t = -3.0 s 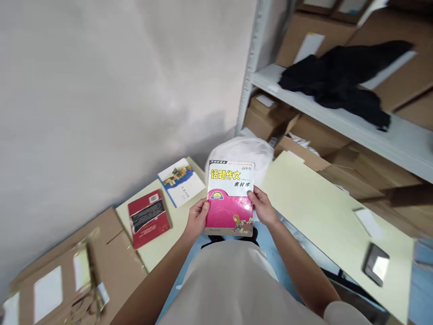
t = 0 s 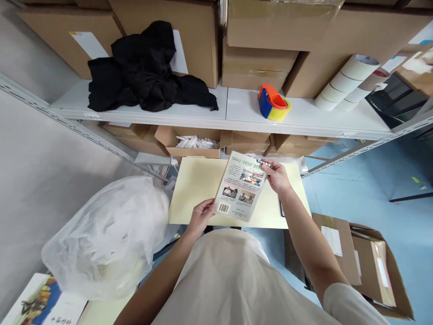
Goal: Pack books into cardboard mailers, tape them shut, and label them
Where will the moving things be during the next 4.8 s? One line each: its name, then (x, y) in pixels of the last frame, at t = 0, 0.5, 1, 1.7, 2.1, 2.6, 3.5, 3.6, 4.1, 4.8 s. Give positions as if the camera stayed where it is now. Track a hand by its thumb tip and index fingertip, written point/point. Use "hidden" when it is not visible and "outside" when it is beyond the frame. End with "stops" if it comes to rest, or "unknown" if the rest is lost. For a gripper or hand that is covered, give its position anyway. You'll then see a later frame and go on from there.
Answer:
pink and white book: (241, 187) (237, 189) (234, 190) (232, 186) (231, 189) (219, 189) (190, 174) stops
left hand: (216, 204)/(216, 201) (215, 208)/(214, 206) (212, 203)/(214, 201) (207, 201)/(210, 196) (210, 204)/(211, 199) (203, 199)/(202, 191) (179, 182)/(182, 180) (179, 182)/(182, 180) (181, 181)/(182, 177) (209, 199)/(208, 194)
right hand: (261, 166)/(262, 161) (260, 162)/(256, 161) (259, 163)/(253, 154) (238, 162)/(238, 159) (256, 174)/(248, 166) (230, 193)/(228, 187) (199, 179)/(198, 176) (200, 179)/(199, 175) (201, 181)/(206, 175) (233, 208)/(233, 206)

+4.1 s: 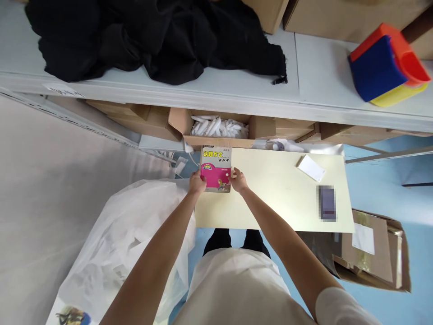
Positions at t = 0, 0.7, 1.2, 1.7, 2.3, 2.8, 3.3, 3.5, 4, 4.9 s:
orange and blue tape dispenser: (387, 67) (387, 67) (387, 67) (417, 93) (305, 194) (302, 192) stops
left hand: (204, 178)/(204, 172) (246, 205)/(242, 197) (392, 93)/(360, 75) (411, 120)/(399, 96) (308, 205)/(299, 194) (302, 207)/(289, 195) (296, 213)/(288, 207) (288, 218)/(282, 211) (236, 289)/(230, 272) (140, 289)/(112, 283)
right hand: (229, 178)/(232, 169) (277, 217)/(274, 213) outside/(420, 78) outside (316, 206)/(314, 198) (320, 211)/(320, 204) (324, 212)/(321, 204) (313, 208)/(306, 200) (252, 238)/(243, 231) (124, 284)/(125, 279)

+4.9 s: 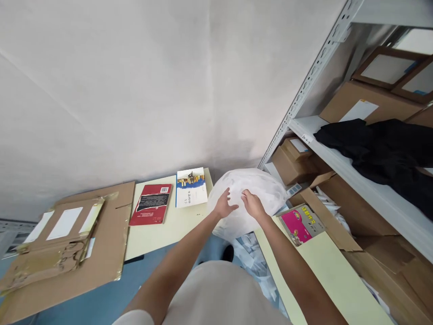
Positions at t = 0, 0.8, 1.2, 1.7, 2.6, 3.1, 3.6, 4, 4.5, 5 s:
white foam wrap sheet: hidden hidden hidden (251, 189) (267, 176) (301, 161) (415, 178) (358, 259) (318, 283) (318, 286)
left hand: (239, 206)/(232, 190) (211, 217)/(217, 203) (236, 204)/(234, 189) (239, 199)/(240, 186) (262, 168)/(266, 160) (259, 168)/(261, 169) (271, 155)/(272, 149) (309, 193)/(317, 184) (288, 224)/(294, 222) (283, 270)/(292, 258)
right hand: (243, 197)/(241, 196) (253, 195)/(251, 191) (244, 195)/(241, 189) (262, 196)/(261, 193) (277, 171)/(271, 168) (357, 135)/(346, 144) outside outside outside (311, 322)/(321, 311)

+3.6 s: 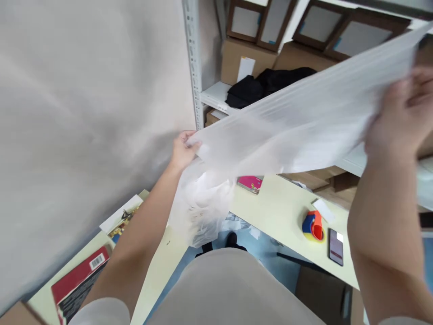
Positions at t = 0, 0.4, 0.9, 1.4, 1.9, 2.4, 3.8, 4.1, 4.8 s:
pink and white book: (250, 183) (250, 183) (250, 183) (250, 183) (250, 183) (253, 176) (287, 220) (285, 226) (285, 225)
white foam wrap sheet: (298, 122) (290, 185) (278, 209) (279, 210) (273, 205) stops
left hand: (200, 144)/(197, 137) (246, 157)/(248, 147) (245, 186)/(248, 181) (258, 219)/(259, 205) (255, 209)/(253, 196) (246, 178)/(244, 178) (278, 219)/(276, 211) (276, 225)/(275, 215) (276, 233)/(279, 219)
right hand: (383, 107)/(396, 98) (322, 212)/(319, 212) (299, 232)/(295, 230) (285, 231)/(286, 220) (279, 217)/(281, 210) (257, 183)/(258, 183) (302, 229)/(298, 229) (298, 238)/(294, 234) (298, 233)/(297, 231)

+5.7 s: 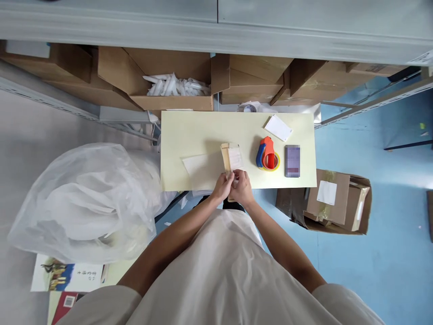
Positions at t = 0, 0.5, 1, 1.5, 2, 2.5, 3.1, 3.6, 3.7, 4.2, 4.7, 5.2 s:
pink and white book: (232, 161) (224, 167) (225, 166) (223, 167) (221, 158) (203, 160) (199, 161) (184, 141) (180, 136) (178, 135) (182, 138) (182, 138)
white foam wrap sheet: (215, 168) (215, 170) (216, 167) (217, 169) (216, 160) (204, 163) (198, 164) (183, 143) (180, 139) (177, 137) (180, 139) (180, 139)
left hand: (233, 173)/(235, 177) (213, 171)/(213, 171) (221, 180)/(218, 167) (219, 178)/(216, 167) (219, 170)/(218, 158) (181, 160)/(193, 163) (192, 184)/(184, 174) (179, 166)/(172, 158) (176, 163)/(169, 154) (174, 163)/(166, 153) (177, 189)/(180, 181) (180, 233)/(181, 223)
right hand: (230, 182)/(232, 173) (237, 178)/(241, 169) (234, 179)/(238, 169) (235, 176)/(238, 171) (220, 170)/(225, 164) (188, 170)/(192, 163) (215, 181)/(219, 172) (202, 163)/(202, 151) (199, 159)/(199, 148) (199, 160)/(202, 149) (220, 187)/(219, 179) (207, 186)/(204, 184)

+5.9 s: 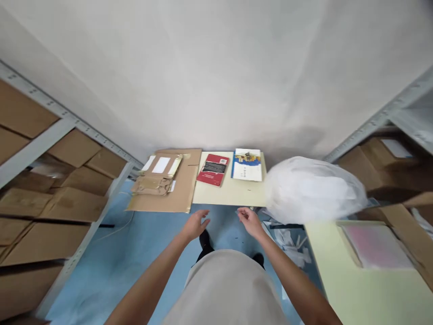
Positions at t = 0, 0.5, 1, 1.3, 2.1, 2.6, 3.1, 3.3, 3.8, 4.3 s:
large flattened cardboard box: (177, 182) (177, 182) (178, 183) (176, 184) (168, 175) (185, 177) (201, 185) (200, 190) (184, 165) (172, 171)
small flattened cardboard box with white labels: (158, 174) (158, 174) (155, 172) (152, 169) (144, 161) (143, 162) (137, 159) stops
left hand: (208, 220)/(210, 214) (165, 194)/(158, 185) (168, 193)/(156, 184) (167, 190)/(153, 183) (162, 182)/(155, 176) (168, 188)/(159, 184) (165, 201)/(166, 205) (158, 200)/(163, 201) (135, 173)/(144, 173) (123, 156)/(130, 154)
right hand: (239, 215)/(236, 212) (183, 198)/(188, 193) (180, 190)/(185, 186) (181, 187)/(183, 185) (175, 176)/(179, 174) (199, 175)/(204, 174) (215, 185)/(219, 184) (224, 195)/(227, 194) (209, 168)/(222, 157) (221, 162)/(226, 166)

